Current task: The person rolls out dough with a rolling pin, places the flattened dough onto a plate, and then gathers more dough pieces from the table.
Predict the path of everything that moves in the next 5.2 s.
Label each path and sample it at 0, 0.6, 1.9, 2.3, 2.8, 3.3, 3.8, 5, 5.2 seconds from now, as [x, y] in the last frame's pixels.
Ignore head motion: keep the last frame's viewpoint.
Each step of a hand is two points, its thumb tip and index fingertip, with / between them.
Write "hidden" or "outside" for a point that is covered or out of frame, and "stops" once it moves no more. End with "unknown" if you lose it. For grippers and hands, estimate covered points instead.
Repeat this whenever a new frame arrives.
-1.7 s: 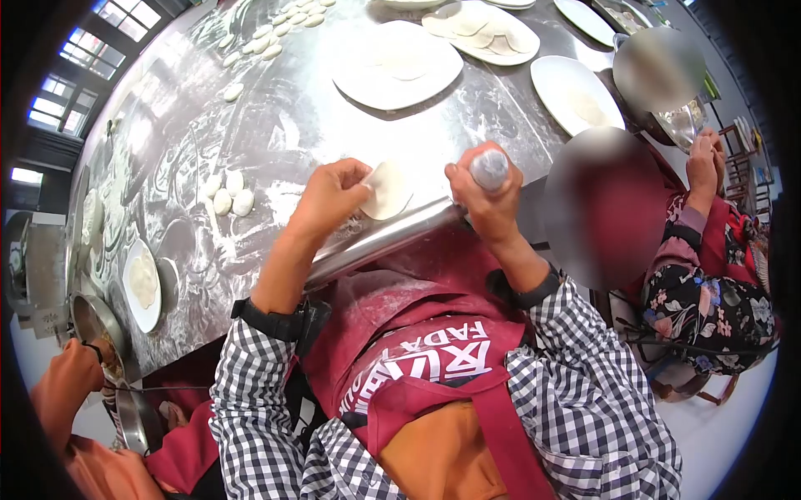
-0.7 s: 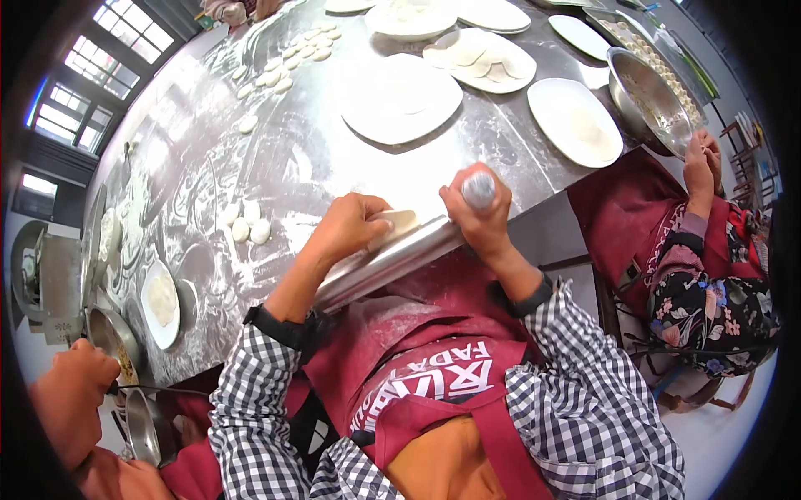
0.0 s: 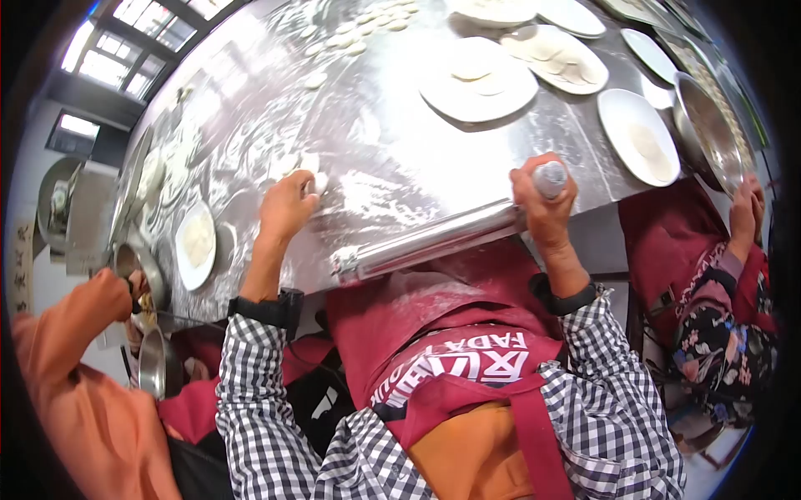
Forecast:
steel rolling pin with upright handle: [448, 234] [450, 234] [468, 205] [472, 232] [475, 236] [476, 237] [473, 232] [467, 241] [466, 213]
white dough piece: [317, 182] [405, 210] [468, 186] [471, 204] [470, 205] [467, 204] [470, 201] [456, 200] [464, 188]
left hand: [310, 197]/[307, 182] [419, 207]/[409, 193] [454, 183]/[457, 176] [447, 198]/[452, 194] [444, 191]/[447, 189] [444, 190]/[446, 186] [448, 193]/[449, 188] [445, 188]/[449, 182] [450, 185]/[449, 180]
right hand: [514, 173]/[524, 175] [517, 175]/[529, 176] [495, 140]/[513, 146] [517, 187]/[535, 195] [520, 192]/[539, 200] [520, 191]/[539, 199] [516, 188]/[535, 195] [519, 196]/[534, 202] [498, 147]/[517, 156]

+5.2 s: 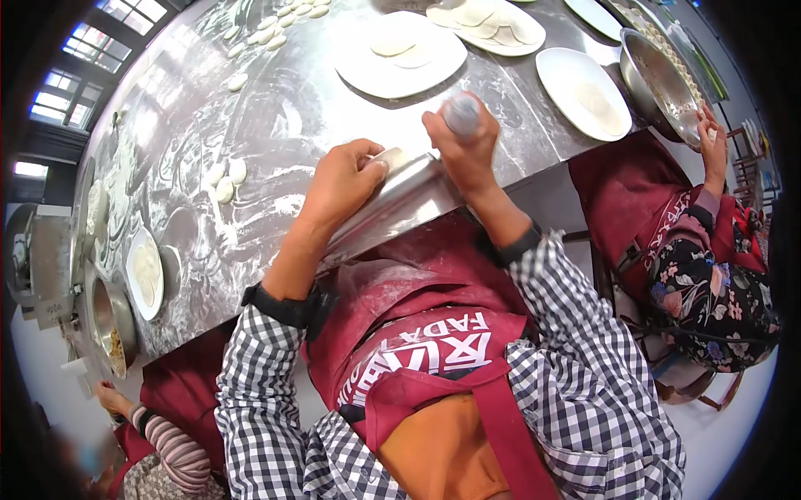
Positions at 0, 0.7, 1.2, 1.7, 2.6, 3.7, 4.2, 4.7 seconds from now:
steel rolling pin with upright handle: [398, 190] [391, 181] [392, 182] [398, 197] [405, 217] [407, 214] [403, 196] [407, 213]
white dough piece: [389, 162] [385, 157] [382, 163] [392, 168] [384, 184] [391, 49] stops
white dough piece: hidden hidden hidden hidden [332, 112] [394, 185] [395, 172] [395, 192]
left hand: [379, 164]/[378, 159] [377, 161]/[373, 156] [372, 167]/[373, 159] [377, 169]/[380, 164] [380, 178]/[383, 169] [386, 180]/[393, 175] [391, 171]/[387, 163] [380, 194]/[381, 188]
right hand: [424, 115]/[445, 122] [419, 105]/[442, 109] [420, 107]/[442, 111] [434, 128]/[453, 130] [447, 159]/[470, 161] [438, 154]/[465, 154] [428, 129]/[450, 132] [442, 147]/[461, 152]

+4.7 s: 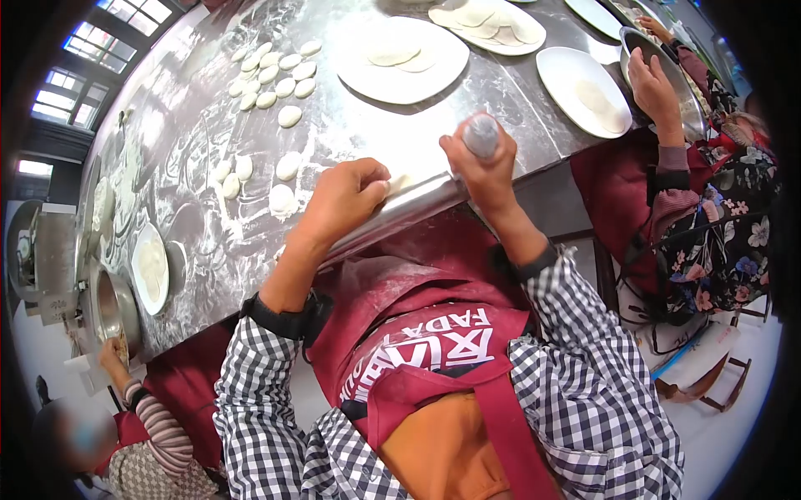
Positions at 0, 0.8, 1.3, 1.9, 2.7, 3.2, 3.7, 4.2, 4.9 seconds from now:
steel rolling pin with upright handle: [407, 205] [401, 193] [398, 181] [395, 178] [404, 206] [407, 208] [401, 197] [399, 195] [404, 210]
white dough piece: [396, 185] [405, 170] [401, 160] [389, 158] [386, 175] [386, 168] [394, 170] [393, 168] [385, 179]
left hand: [381, 188]/[383, 183] [384, 165]/[385, 162] [388, 156]/[390, 157] [380, 156]/[379, 155] [371, 172]/[377, 167] [378, 161]/[383, 154] [379, 154]/[382, 154] [382, 163]/[383, 154] [373, 166]/[383, 158]
right hand: [440, 141]/[459, 145] [436, 125]/[454, 130] [430, 113]/[447, 116] [425, 111]/[442, 115] [448, 143]/[464, 146] [452, 145]/[468, 148] [443, 130]/[460, 133] [440, 129]/[457, 131] [450, 149]/[471, 152]

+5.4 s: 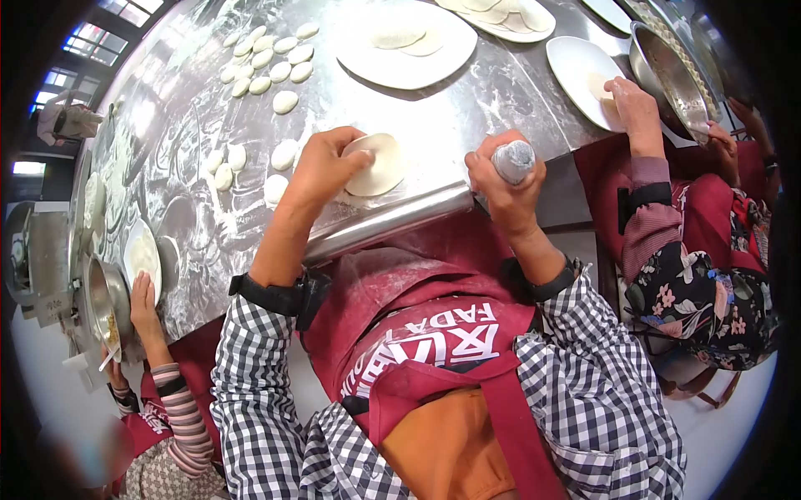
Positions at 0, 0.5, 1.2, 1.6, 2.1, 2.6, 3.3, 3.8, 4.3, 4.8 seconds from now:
steel rolling pin with upright handle: [411, 212] [411, 205] [401, 203] [407, 204] [413, 195] [407, 173] [407, 189] [402, 174] [396, 169] [399, 175]
white dough piece: [374, 165] [389, 165] [392, 40] stops
white dough piece: [284, 154] [284, 154] [284, 154] [347, 160] [383, 171] [388, 156] [394, 168] [392, 157] [390, 152] [401, 152]
left hand: [367, 157]/[373, 151] [373, 151]/[376, 139] [283, 128]/[274, 120] [350, 173]/[345, 150] [381, 169]/[382, 158] [381, 156]/[387, 152] [385, 166]/[386, 160] [385, 155]/[386, 152] [379, 149]/[382, 149] [388, 154]/[391, 149]
right hand: [466, 155]/[485, 159] [461, 144]/[480, 146] [457, 139]/[479, 140] [456, 132]/[479, 133] [446, 126]/[474, 128] [427, 99]/[447, 105] [442, 123]/[460, 125] [427, 99]/[442, 102] [419, 88]/[436, 91] [426, 98]/[446, 101]

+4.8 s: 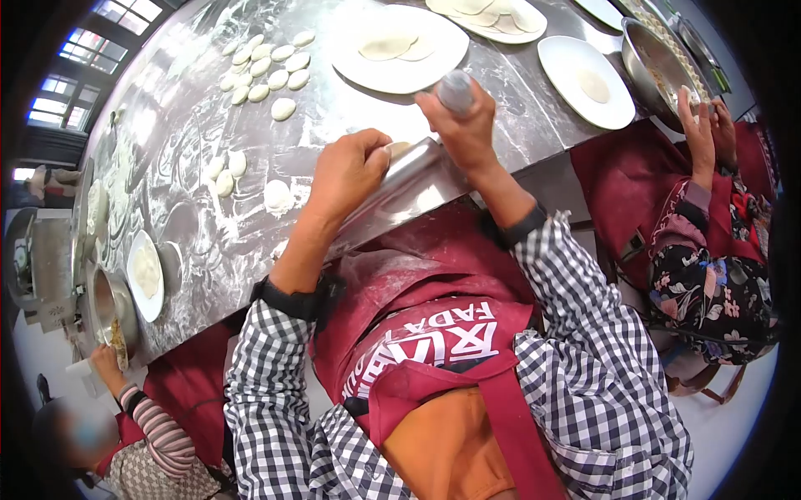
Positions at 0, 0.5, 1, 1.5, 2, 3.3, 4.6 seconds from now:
steel rolling pin with upright handle: [396, 174] [405, 201] [408, 207] [407, 206] [407, 191] [391, 214] [394, 174]
white dough piece: [397, 151] [391, 165] [393, 166] [391, 167] [395, 162] [392, 49] [392, 49]
white dough piece: [277, 194] [277, 194] [277, 194] [277, 194] [277, 194] [280, 201] [388, 156]
left hand: [384, 155]/[387, 150] [381, 169]/[384, 168] [379, 164]/[382, 158] [381, 158]/[382, 152] [387, 155]/[387, 153] [284, 200]/[272, 191] [380, 152]/[385, 150]
right hand: [419, 99]/[438, 101] [445, 136]/[465, 140] [456, 147]/[475, 152] [454, 145]/[471, 148] [443, 127]/[461, 130] [444, 138]/[465, 139] [420, 102]/[437, 104]

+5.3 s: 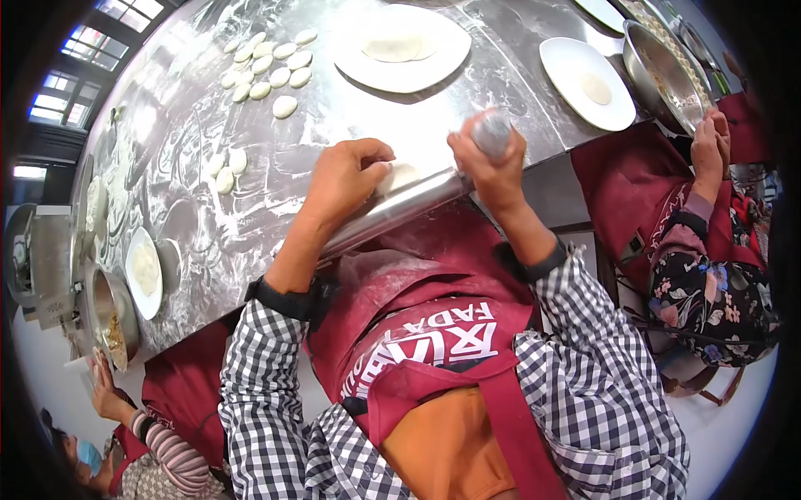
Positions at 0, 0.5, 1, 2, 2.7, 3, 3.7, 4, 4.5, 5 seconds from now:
steel rolling pin with upright handle: [403, 203] [401, 185] [400, 179] [394, 174] [390, 168] [405, 208] [399, 185] [403, 196] [387, 181] [398, 213]
white dough piece: [397, 177] [397, 164] [400, 157] [383, 154] [384, 146] [385, 167] [391, 162] [392, 167] [393, 187] [402, 37]
left hand: [381, 166]/[386, 161] [380, 160]/[386, 157] [385, 157]/[386, 156] [368, 160]/[372, 156] [378, 146]/[375, 142] [375, 163]/[377, 156] [379, 163]/[383, 156] [385, 164]/[384, 159] [377, 154]/[382, 145] [315, 60]/[312, 53]
right hand: [450, 140]/[466, 142] [434, 113]/[452, 116] [430, 107]/[446, 110] [422, 99]/[438, 100] [415, 93]/[432, 94] [455, 145]/[473, 150] [435, 116]/[452, 119] [444, 129]/[463, 132] [418, 98]/[435, 99] [448, 144]/[469, 145]

